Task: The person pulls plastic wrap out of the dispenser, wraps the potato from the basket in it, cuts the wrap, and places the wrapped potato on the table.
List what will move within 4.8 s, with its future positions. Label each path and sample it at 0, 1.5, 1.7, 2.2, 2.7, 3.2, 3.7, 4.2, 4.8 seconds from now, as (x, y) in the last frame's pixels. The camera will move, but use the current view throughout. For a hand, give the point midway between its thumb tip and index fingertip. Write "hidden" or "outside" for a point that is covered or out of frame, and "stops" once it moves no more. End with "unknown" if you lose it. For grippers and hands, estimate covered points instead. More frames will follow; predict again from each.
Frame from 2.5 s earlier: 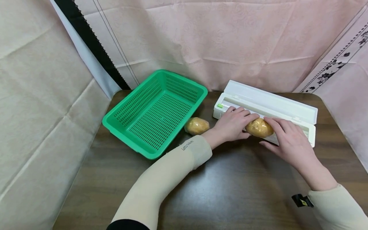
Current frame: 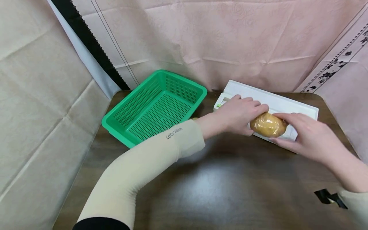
yellow potato: (269, 125) (252, 143) (252, 143) (252, 143) stops
clear plastic wrap sheet: (281, 130) (268, 151) (268, 152) (268, 152) (267, 151) (265, 148) (239, 136) (237, 135) (235, 135)
left hand: (257, 123) (245, 141) (245, 141) (246, 141) (245, 141) (246, 139) (232, 129) (226, 131) (226, 124)
right hand: (272, 129) (267, 149) (270, 153) (278, 158) (281, 157) (261, 146) (255, 143) stops

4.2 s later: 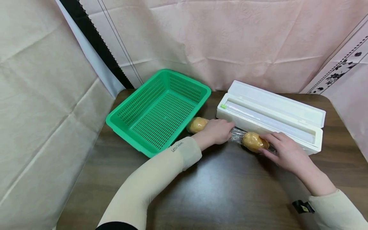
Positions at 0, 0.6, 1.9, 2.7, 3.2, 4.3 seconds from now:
clear plastic wrap sheet: (240, 136) (238, 135) (237, 136) (257, 145) stops
left hand: (229, 131) (229, 125) (225, 106) (224, 108) stops
right hand: (259, 144) (258, 144) (256, 141) (229, 109) (223, 107) (243, 116)

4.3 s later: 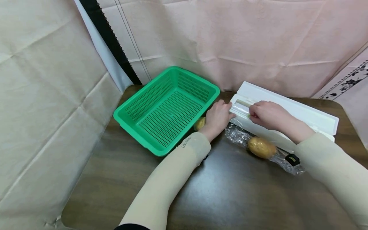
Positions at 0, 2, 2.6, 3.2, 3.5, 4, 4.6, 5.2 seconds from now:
left hand: (232, 110) (232, 109) (233, 109) (240, 122) (237, 126) (231, 135) (227, 143) (230, 141)
right hand: (252, 118) (325, 150) (306, 148) (311, 155) (309, 160) (302, 166) (291, 165) (279, 153)

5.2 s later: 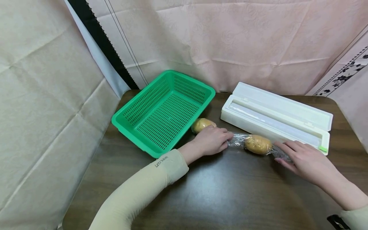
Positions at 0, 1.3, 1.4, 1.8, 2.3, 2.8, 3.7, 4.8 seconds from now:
yellow potato: (258, 144) (260, 144) (260, 144) (259, 144) (254, 143) (249, 140) (252, 136) (254, 139)
clear plastic wrap sheet: (256, 144) (264, 147) (264, 147) (263, 146) (258, 145) (253, 142) (256, 138) (255, 140)
left hand: (227, 141) (256, 144) (255, 144) (256, 143) (251, 141) (247, 141) (252, 136) (253, 140)
right hand: (274, 151) (270, 150) (270, 150) (266, 148) (263, 144) (255, 140) (271, 128) (266, 131)

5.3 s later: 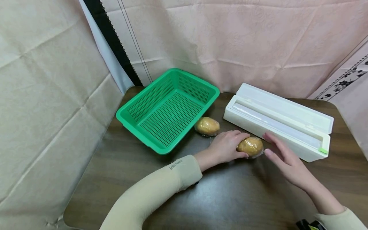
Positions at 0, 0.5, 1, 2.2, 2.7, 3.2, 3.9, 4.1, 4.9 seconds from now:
yellow potato: (250, 147) (247, 152) (247, 151) (247, 146) (253, 137) (249, 131) (247, 126) (248, 125) (241, 134)
clear plastic wrap sheet: (251, 148) (249, 153) (247, 152) (244, 146) (252, 137) (247, 132) (245, 127) (246, 126) (239, 135)
left hand: (248, 146) (245, 150) (244, 148) (237, 145) (244, 136) (233, 121) (231, 116) (232, 114) (220, 123)
right hand: (263, 142) (257, 151) (254, 152) (244, 147) (248, 138) (245, 132) (244, 126) (245, 125) (238, 135)

